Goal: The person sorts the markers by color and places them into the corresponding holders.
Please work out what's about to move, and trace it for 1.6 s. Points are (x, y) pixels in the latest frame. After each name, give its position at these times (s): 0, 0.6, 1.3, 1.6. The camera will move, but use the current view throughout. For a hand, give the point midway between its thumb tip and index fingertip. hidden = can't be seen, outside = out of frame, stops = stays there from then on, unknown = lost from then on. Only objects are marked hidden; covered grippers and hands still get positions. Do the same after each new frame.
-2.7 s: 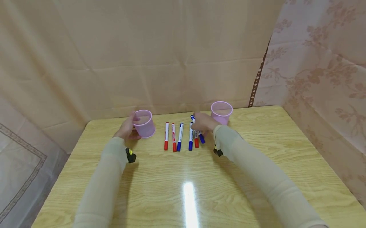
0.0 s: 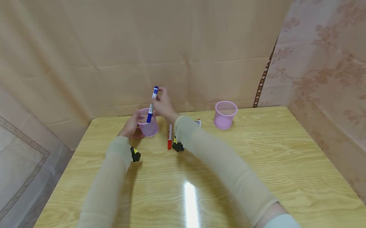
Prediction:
blue-capped white marker: (153, 104) (149, 105) (146, 108) (143, 111)
right hand: (154, 94) (150, 93) (147, 98) (144, 99)

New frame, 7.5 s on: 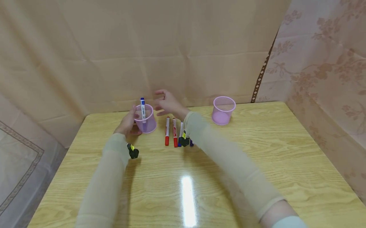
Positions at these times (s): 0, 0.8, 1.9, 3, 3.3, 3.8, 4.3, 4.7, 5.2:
blue-capped white marker: hidden (192, 133) (189, 132) (188, 132) (189, 132) (189, 132) (190, 131) (185, 127) (180, 126)
right hand: (156, 98) (188, 118) (189, 125) (188, 126) (188, 126) (188, 127) (187, 125) (180, 118) (174, 120)

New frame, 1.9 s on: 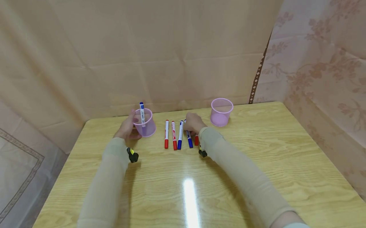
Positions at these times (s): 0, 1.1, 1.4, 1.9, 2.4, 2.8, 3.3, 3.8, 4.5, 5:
blue-capped white marker: (188, 134) (187, 134) (187, 134) (188, 134) (189, 133) (184, 130) (178, 129) (171, 127) (160, 118) (151, 110)
right hand: (188, 127) (187, 128) (187, 128) (187, 129) (186, 127) (179, 121) (173, 123) (164, 121) (153, 111) (146, 98)

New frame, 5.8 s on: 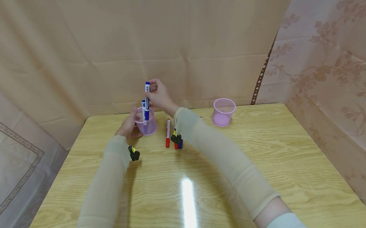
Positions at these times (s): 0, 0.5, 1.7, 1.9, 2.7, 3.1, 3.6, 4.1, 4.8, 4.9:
blue-capped white marker: (147, 101) (147, 103) (146, 110) (144, 111) (143, 113) stops
right hand: (147, 89) (146, 92) (144, 99) (143, 100) (142, 102) (139, 105) stops

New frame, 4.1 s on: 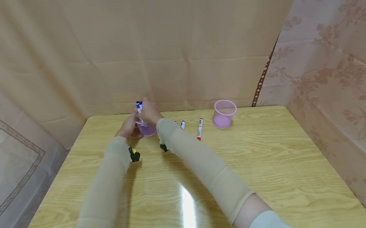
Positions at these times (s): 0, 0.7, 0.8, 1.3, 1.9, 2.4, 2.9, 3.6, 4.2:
blue-capped white marker: (183, 125) (183, 125) (183, 125) (183, 125) (183, 125) (183, 125) (183, 125) (183, 125) (187, 135)
right hand: (140, 107) (141, 108) (141, 108) (144, 106) (144, 104) (150, 102) (162, 111) (183, 113) (185, 127)

